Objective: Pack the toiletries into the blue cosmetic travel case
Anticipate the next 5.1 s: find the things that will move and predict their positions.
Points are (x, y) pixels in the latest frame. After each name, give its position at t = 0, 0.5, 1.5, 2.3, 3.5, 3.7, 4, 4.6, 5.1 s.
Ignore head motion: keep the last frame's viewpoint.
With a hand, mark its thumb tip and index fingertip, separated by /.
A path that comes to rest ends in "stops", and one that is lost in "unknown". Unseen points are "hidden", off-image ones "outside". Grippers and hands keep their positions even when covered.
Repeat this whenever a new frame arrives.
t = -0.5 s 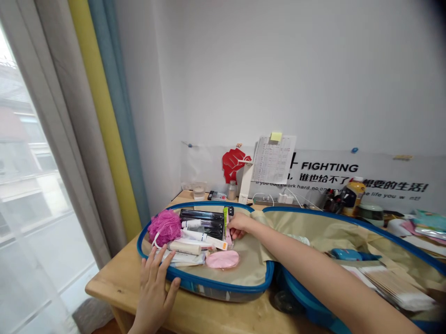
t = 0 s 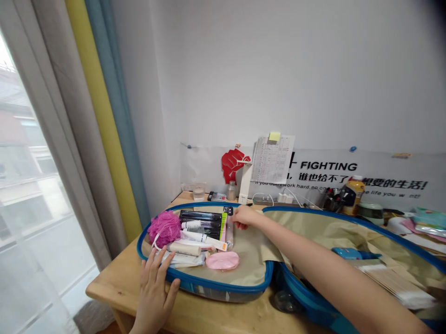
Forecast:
green and pink razor pack: (330, 274) (330, 274) hidden (231, 220) (229, 226) stops
green and pink razor pack: (337, 284) (337, 284) (337, 284) (337, 284) (337, 284) (337, 284) (337, 284) (322, 280) (312, 234)
right hand: (226, 219)/(231, 224) (320, 262)/(307, 260) unknown

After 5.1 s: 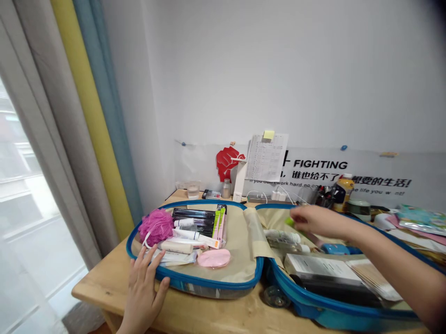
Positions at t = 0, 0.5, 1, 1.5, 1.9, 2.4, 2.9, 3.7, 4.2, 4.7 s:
green and pink razor pack: (301, 230) (231, 218) (226, 226) stops
white rectangular box: (322, 269) (322, 269) (322, 269) (322, 269) (322, 269) (316, 266) (310, 264) (188, 202) (177, 208) (179, 209)
right hand: (294, 225)/(298, 226) (229, 205)/(233, 208) (224, 214)/(227, 212) (226, 206)/(228, 203) (286, 232)/(272, 226) unknown

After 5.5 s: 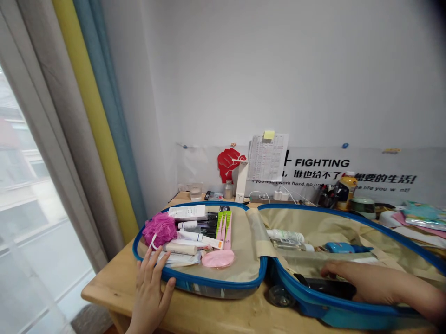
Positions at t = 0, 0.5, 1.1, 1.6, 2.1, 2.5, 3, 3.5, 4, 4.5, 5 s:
black cylindrical bottle: (333, 289) (312, 244) (177, 254) (179, 259) stops
white bottle with green label: (286, 237) (286, 237) (286, 237) (286, 237) (286, 237) (279, 234) (279, 234) (282, 232) (230, 210) (182, 237) (184, 236)
left hand: (169, 274)/(168, 252) (170, 275)/(162, 251) (183, 268)/(174, 235) (185, 277)/(184, 242) (184, 279)/(182, 245) (183, 279)/(179, 246) (178, 276)/(176, 249) stops
right hand: (350, 299)/(323, 280) (314, 248)/(298, 236) (175, 271)/(179, 236) (183, 277)/(187, 232) (278, 225)/(285, 226) (278, 235)/(281, 233) (281, 235)/(283, 235) (284, 233)/(286, 233) (248, 219)/(235, 205) (191, 244)/(187, 232) (203, 228)/(200, 220)

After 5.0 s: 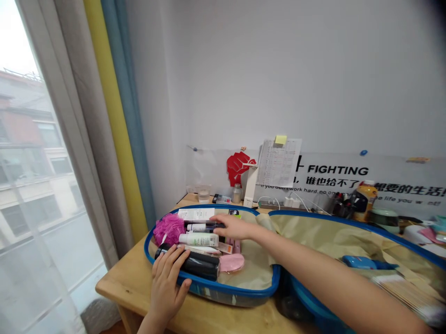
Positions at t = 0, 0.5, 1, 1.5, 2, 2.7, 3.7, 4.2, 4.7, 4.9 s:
clear bottle with white cap: (306, 255) (306, 255) (281, 239) (253, 221) (193, 242) stops
small blue bottle: (360, 263) (360, 263) (360, 263) (360, 263) (360, 263) hidden hidden (218, 217) (191, 226) (190, 226)
right hand: (214, 231)/(210, 223) (297, 243)/(298, 243) unknown

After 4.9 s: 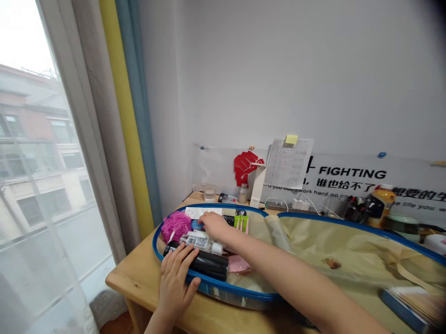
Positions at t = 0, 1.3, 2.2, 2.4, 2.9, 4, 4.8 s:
tiny amber vial: (332, 263) (328, 261) (294, 208) (272, 209) hidden (253, 227) (240, 227)
right hand: (197, 228)/(198, 226) (326, 264)/(323, 259) (286, 204)/(287, 212) (264, 200)/(265, 210) (324, 270)/(334, 272) (247, 216)/(252, 222) (233, 227)/(235, 228)

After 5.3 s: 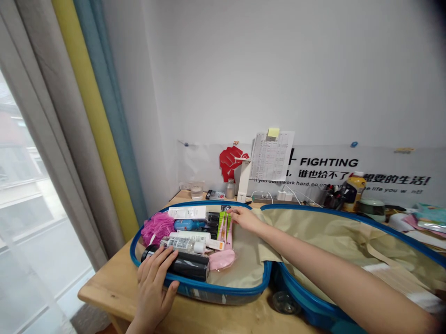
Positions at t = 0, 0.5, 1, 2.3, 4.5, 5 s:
tiny amber vial: (227, 220) (226, 227) (224, 234) (226, 235) (227, 237) hidden
pack of cotton swabs: (399, 283) (399, 283) (399, 283) (399, 283) hidden (237, 221)
right hand: (225, 214)/(225, 214) (221, 222)/(223, 223) (221, 231)/(224, 231) (222, 231)/(224, 230) unknown

